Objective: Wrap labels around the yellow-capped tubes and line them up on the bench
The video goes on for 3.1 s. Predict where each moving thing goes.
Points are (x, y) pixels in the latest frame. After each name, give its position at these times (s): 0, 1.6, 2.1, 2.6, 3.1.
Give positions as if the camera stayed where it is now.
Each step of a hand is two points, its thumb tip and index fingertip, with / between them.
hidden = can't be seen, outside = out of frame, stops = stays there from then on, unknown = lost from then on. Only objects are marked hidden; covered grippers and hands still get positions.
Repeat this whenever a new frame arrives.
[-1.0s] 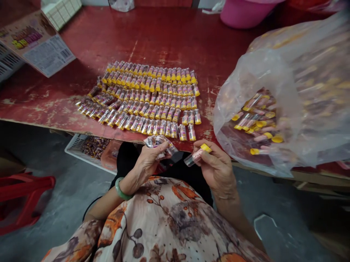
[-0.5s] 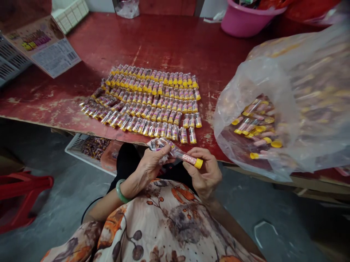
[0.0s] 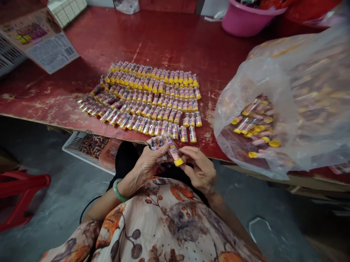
stack of printed labels: (157, 145) (148, 149) (160, 145) hidden hidden
left hand: (171, 144)/(168, 142) (151, 144)/(154, 143) (170, 148)/(166, 142) unknown

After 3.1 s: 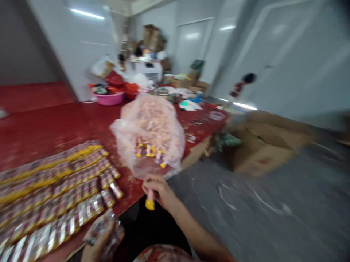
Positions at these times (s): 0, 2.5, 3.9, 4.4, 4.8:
yellow-capped tube: (150, 197) (186, 204) (156, 201) (153, 197) (153, 197)
right hand: (145, 184)/(145, 190) (187, 209)/(179, 191) (158, 213)/(160, 200) (159, 207)/(156, 201) (162, 209)/(158, 206)

